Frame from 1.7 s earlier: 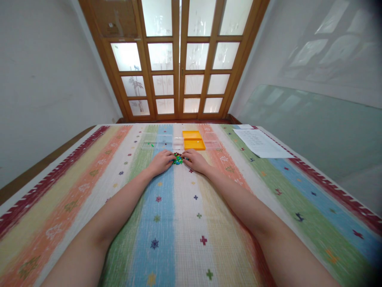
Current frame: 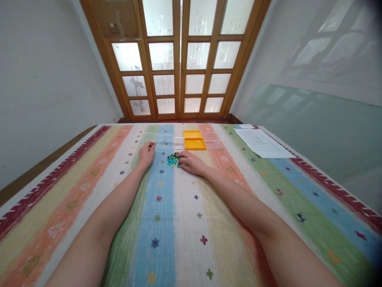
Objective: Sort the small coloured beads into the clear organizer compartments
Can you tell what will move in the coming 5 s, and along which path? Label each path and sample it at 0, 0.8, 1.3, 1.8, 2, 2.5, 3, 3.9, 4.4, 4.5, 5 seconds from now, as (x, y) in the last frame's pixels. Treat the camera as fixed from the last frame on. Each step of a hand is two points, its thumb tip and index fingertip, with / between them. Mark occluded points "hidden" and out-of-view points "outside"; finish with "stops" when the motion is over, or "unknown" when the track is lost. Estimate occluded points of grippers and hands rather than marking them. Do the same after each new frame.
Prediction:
green beads: hidden hidden hidden hidden hidden hidden (164, 152) (152, 145) stops
left hand: (154, 146)/(156, 145) (150, 147)/(152, 144) (169, 158)/(172, 158) (170, 160)/(173, 161) (166, 161)/(172, 161) (167, 160)/(172, 161) (164, 155)/(167, 153) (153, 146)/(154, 144) (151, 145)/(152, 142) stops
right hand: (180, 166)/(178, 167) (187, 155)/(186, 156) (209, 143)/(206, 141) (214, 142)/(211, 139) (212, 143)/(209, 139) (207, 143)/(205, 141) (208, 144)/(204, 142) (205, 145)/(202, 143) stops

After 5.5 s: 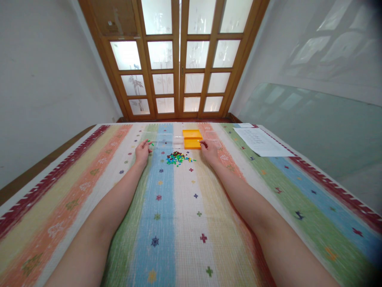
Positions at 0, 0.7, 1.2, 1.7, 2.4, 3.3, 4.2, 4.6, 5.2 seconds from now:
left hand: (149, 145)/(148, 139) (152, 147)/(154, 142) (169, 164)/(169, 163) (165, 153)/(165, 152) (149, 145)/(149, 140) (157, 150)/(158, 142) (161, 152)/(164, 151) (170, 163)/(169, 163) (169, 160)/(168, 161)
right hand: (203, 145)/(199, 142) (202, 145)/(199, 143) (202, 145)/(198, 143) (201, 146)/(197, 145) (182, 165)/(180, 165) (196, 148)/(194, 146) (206, 144)/(202, 141) (196, 149)/(192, 149) (178, 162)/(173, 160)

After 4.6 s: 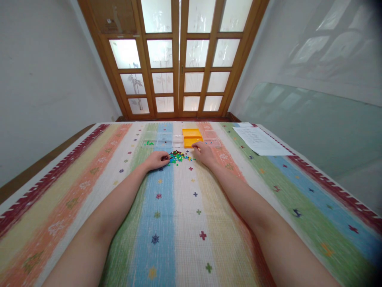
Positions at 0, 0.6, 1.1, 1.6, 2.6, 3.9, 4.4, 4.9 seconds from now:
green beads: hidden (166, 155) (161, 150) (154, 143) (144, 144) (148, 143) stops
left hand: (169, 162)/(169, 162) (169, 159)/(168, 160) (163, 150)/(161, 150) (154, 145)/(154, 143) (143, 141)/(144, 142) (147, 144)/(148, 142) (165, 161)/(165, 160) (168, 167)/(169, 166)
right hand: (195, 148)/(191, 148) (178, 161)/(173, 159) (175, 167)/(172, 167) (178, 167)/(174, 167) (184, 154)/(182, 155) (214, 139)/(212, 136) (205, 143)/(202, 140) (202, 145)/(198, 143)

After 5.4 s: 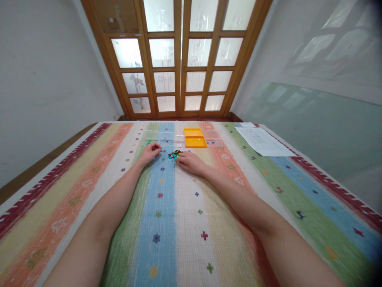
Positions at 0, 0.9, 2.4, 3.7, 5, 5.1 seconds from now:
blue beads: hidden (178, 163) (214, 140) (213, 143) stops
left hand: (161, 150)/(161, 149) (145, 144)/(145, 139) (151, 147)/(153, 142) (176, 161)/(178, 161) (147, 142)/(147, 139) (147, 142)/(146, 138)
right hand: (179, 164)/(175, 164) (178, 165)/(179, 167) (215, 140)/(213, 137) (200, 149)/(197, 149) (194, 151)/(194, 150) (194, 150)/(193, 149)

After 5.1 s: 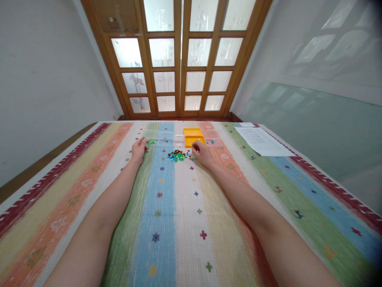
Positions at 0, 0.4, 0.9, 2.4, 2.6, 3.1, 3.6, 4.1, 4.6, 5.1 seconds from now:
yellow beads: (193, 147) (190, 145) (182, 145) (179, 142) stops
dark bead: hidden hidden hidden (168, 151) (168, 152) (164, 143) (163, 142) hidden hidden hidden
dark bead: hidden hidden hidden hidden hidden hidden hidden (169, 152) (167, 145) (164, 142)
left hand: (147, 141)/(145, 137) (149, 143)/(149, 140) (152, 146)/(155, 143) (167, 154)/(170, 150) (167, 153)/(170, 152) (165, 144)/(165, 146) (164, 143)/(165, 142) (168, 155)/(170, 155) (167, 147)/(168, 147) (163, 144)/(164, 142)
right hand: (193, 149)/(192, 148) (190, 147)/(189, 146) (185, 149)/(182, 148) (191, 153)/(188, 153) (188, 154)/(186, 155) stops

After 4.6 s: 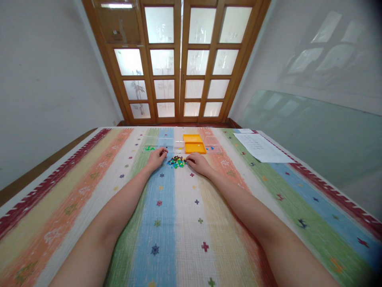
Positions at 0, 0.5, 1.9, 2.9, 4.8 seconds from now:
left hand: (167, 153)/(168, 153) (163, 150)/(164, 148) (168, 163)/(171, 162) (179, 160)/(180, 154) (170, 156)/(174, 157)

